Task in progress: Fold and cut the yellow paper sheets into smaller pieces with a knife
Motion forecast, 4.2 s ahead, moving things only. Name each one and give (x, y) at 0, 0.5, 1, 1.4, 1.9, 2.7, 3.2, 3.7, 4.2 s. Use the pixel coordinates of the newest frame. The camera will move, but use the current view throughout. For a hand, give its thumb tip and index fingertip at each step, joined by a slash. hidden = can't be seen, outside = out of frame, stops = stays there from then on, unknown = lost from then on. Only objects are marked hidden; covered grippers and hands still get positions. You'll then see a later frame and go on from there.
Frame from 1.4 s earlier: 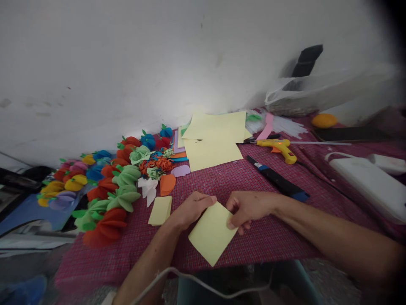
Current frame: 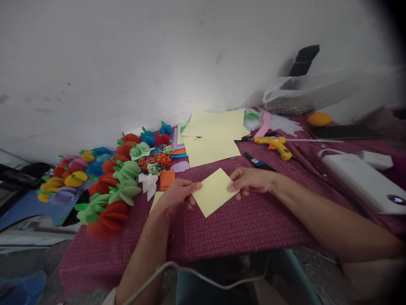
small yellow paper sheet: (214, 192) (213, 170) (212, 175) (208, 189) (208, 196) (215, 213) (223, 203) (220, 207) (221, 209)
left hand: (203, 184)/(197, 198) (204, 182)/(207, 192) (202, 180)/(207, 185) (202, 179)/(202, 180) (208, 184)/(206, 187) (217, 194)/(215, 199) (206, 188)/(204, 195) (214, 189)/(213, 196) (217, 192)/(213, 199)
right hand: (229, 192)/(228, 194) (227, 175)/(228, 177) (226, 180)/(227, 183) (221, 193)/(224, 198) (220, 199)/(224, 205) (220, 194)/(223, 198) (226, 183)/(231, 187) (223, 188)/(228, 191) (221, 190)/(225, 194)

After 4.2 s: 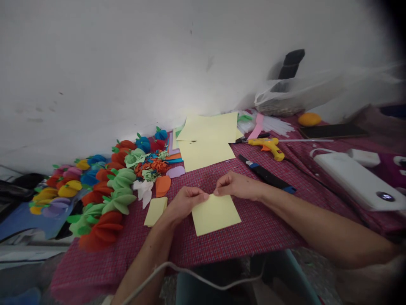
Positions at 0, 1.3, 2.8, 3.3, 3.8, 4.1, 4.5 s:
small yellow paper sheet: (216, 214) (209, 174) (205, 174) (205, 177) (205, 178) (206, 178) (188, 172)
left hand: (211, 197)/(208, 204) (192, 188)/(206, 176) (195, 184)/(189, 165) (205, 189)/(205, 195) (210, 191)/(209, 193) (211, 191)/(210, 194) (196, 184)/(195, 185)
right hand: (215, 195)/(220, 199) (217, 181)/(220, 188) (220, 174)/(220, 176) (216, 182)/(211, 182) (212, 192)/(210, 193) (213, 193)/(209, 192) (219, 178)/(220, 181)

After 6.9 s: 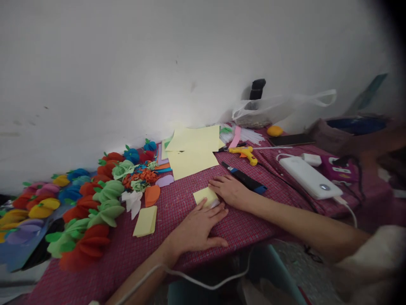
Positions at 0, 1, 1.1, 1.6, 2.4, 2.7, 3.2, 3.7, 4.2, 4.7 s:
small yellow paper sheet: (208, 202) (213, 209) (213, 208) (211, 206) stops
black and blue utility knife: (243, 178) (243, 178) (243, 178) (243, 178) (243, 179) (241, 178) (255, 239) (253, 236) (254, 233) (250, 229)
left hand: (229, 250)/(231, 214) (206, 200)/(216, 190) (206, 199)/(216, 188) (200, 196)/(206, 184) (206, 224)/(213, 213) (208, 222)/(210, 222) (207, 213)/(210, 211) (214, 210)/(216, 199) (224, 218)/(221, 196) (226, 220)/(221, 195)
right hand: (217, 194)/(209, 189) (230, 211)/(218, 207) (232, 215)/(220, 211) (244, 234)/(227, 227) (246, 185)/(242, 173) (244, 184)/(243, 174) (272, 250)/(250, 229) (263, 247)/(245, 227) (267, 245)/(248, 227) (262, 240)/(244, 223)

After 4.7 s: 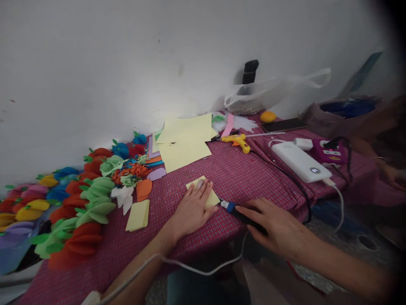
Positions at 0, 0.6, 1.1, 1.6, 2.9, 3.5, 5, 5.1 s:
black and blue utility knife: (241, 215) (242, 213) (235, 209) (240, 208) (233, 203) (232, 199) stops
left hand: (218, 208)/(213, 184) (218, 210)/(214, 185) (219, 211)/(214, 185) (206, 194)/(207, 179) (199, 195)/(203, 179) (200, 194)/(203, 179) (215, 208)/(206, 178) (212, 203)/(206, 178)
right hand: (253, 224)/(236, 209) (253, 222)/(238, 208) (246, 217)/(230, 203) (250, 217)/(234, 203) (242, 211)/(228, 196) (238, 206)/(227, 193) stops

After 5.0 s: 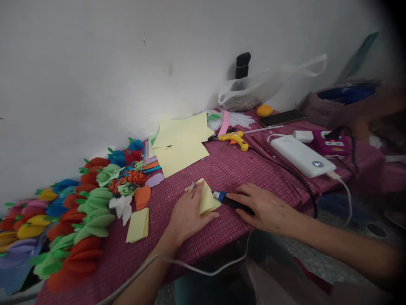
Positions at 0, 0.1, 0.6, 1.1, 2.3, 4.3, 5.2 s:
small yellow paper sheet: (206, 198) (205, 198) (206, 197) (207, 197) (207, 197) (204, 200) (195, 175)
black and blue utility knife: (232, 202) (231, 201) (227, 197) (224, 195) (227, 193) (233, 160) (233, 160)
left hand: (216, 213)/(205, 182) (212, 208)/(205, 181) (207, 204)/(204, 181) (207, 207)/(206, 183) (208, 208)/(206, 186) (193, 213)/(198, 210) (191, 176)/(192, 175)
right hand: (241, 209)/(226, 197) (241, 208)/(226, 196) (233, 203)/(222, 192) (230, 201)/(220, 189) (233, 197)/(223, 186) (217, 188)/(206, 190) (195, 172)/(196, 178)

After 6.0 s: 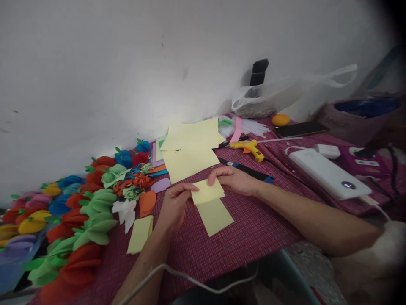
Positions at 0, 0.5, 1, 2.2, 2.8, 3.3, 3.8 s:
small yellow paper sheet: (207, 191) (208, 191) (209, 191) (208, 190) (209, 195) (209, 198) (210, 201)
left hand: (195, 191)/(197, 190) (194, 192)/(198, 191) (193, 194)/(202, 194) (207, 192)/(211, 198) (207, 192)/(206, 192) (207, 192)/(205, 197) (207, 192)/(204, 197)
right hand: (213, 183)/(211, 185) (214, 184)/(212, 187) (210, 186)/(207, 177) (210, 185)/(208, 175) (209, 192)/(205, 181) (207, 189)/(210, 190) (208, 186)/(213, 191)

